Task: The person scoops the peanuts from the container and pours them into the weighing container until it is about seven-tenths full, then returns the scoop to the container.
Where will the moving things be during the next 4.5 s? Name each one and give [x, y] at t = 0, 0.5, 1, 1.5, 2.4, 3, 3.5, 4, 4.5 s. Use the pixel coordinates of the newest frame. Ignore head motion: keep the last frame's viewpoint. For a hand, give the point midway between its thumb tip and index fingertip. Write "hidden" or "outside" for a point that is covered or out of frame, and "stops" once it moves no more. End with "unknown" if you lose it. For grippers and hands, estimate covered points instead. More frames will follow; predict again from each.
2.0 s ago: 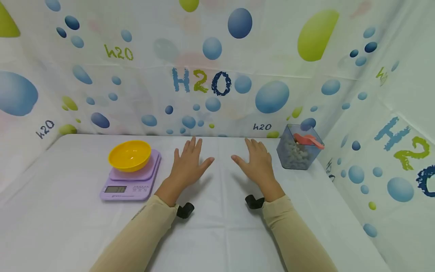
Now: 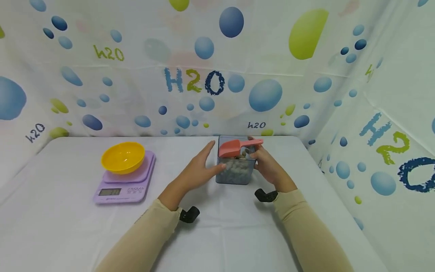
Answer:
clear blue-gray peanut container: [235, 162] [222, 164] stops
pink plastic scoop: [235, 147] [224, 152] [224, 153] [234, 151] [227, 155] stops
right hand: [244, 146] [238, 139] [226, 155] [236, 149] [228, 156] [226, 157] [226, 155] stops

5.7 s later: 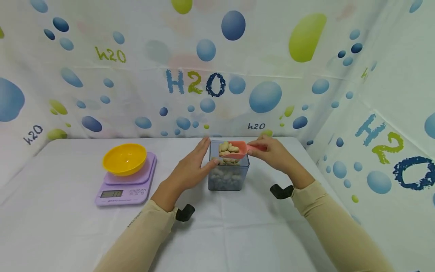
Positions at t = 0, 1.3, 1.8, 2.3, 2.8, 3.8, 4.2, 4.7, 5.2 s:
pink plastic scoop: [237, 150] [147, 148] [141, 151] [142, 151] [144, 149] [227, 142] [236, 152] [230, 158] [226, 159]
scoopful of peanuts: [229, 148] [138, 146] [133, 152] [128, 161] stops
left hand: [209, 148] [108, 158] unknown
right hand: [241, 149] [151, 147] [141, 152] [144, 146] [147, 145] [231, 142] [237, 150] [231, 158] [227, 161]

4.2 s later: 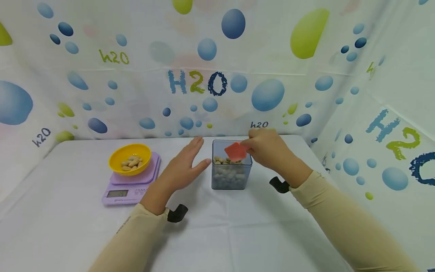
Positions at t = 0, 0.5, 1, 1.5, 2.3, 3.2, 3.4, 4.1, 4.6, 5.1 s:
pink plastic scoop: [238, 150] [232, 157] [229, 158] [231, 157] [233, 153] [231, 152] [233, 151] [219, 138] [172, 138] [152, 145]
left hand: [202, 149] [213, 153] stops
right hand: [239, 148] [233, 156] [230, 160] [232, 157] [235, 152] [233, 151] [236, 151] [223, 139] [177, 139] [152, 146]

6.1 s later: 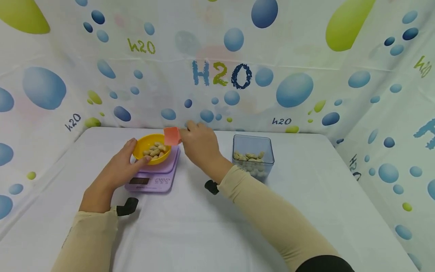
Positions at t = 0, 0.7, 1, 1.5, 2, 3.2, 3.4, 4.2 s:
pink plastic scoop: [174, 135] [231, 132] [256, 135] [262, 145] [251, 152] [251, 155] [252, 155] [253, 150]
right hand: [176, 134] [236, 132] [261, 136] [266, 146] [252, 147] [252, 155] [252, 155] [255, 150]

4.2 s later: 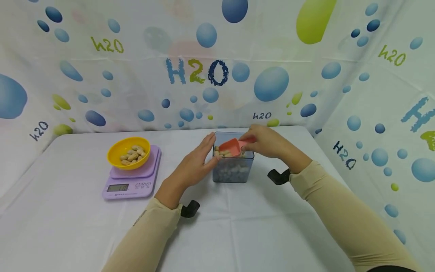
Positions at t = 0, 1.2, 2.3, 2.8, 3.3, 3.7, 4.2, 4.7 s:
pink plastic scoop: [232, 147] [234, 145] [174, 133] [149, 143] [142, 148] [150, 140] [202, 132] [239, 136]
left hand: [213, 146] [214, 145] [129, 144] [114, 152] [114, 153] [115, 153] [133, 144] [190, 145]
right hand: [235, 147] [238, 143] [179, 131] [150, 143] [143, 144] [153, 139] [207, 131] [243, 135]

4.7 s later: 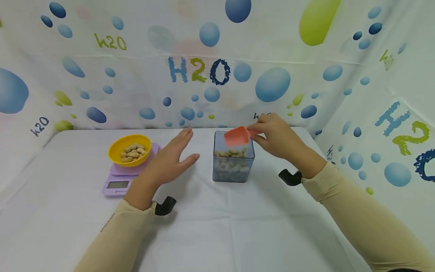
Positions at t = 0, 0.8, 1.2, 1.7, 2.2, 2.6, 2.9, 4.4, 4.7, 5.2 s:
pink plastic scoop: [240, 136] [236, 149] [235, 152] [234, 149] [232, 147] [230, 148] [233, 148] [231, 130] [210, 127] [167, 132]
left hand: [191, 144] [215, 145] unknown
right hand: [244, 135] [237, 148] [236, 151] [236, 149] [234, 147] [232, 148] [235, 149] [237, 130] [215, 126] [172, 132]

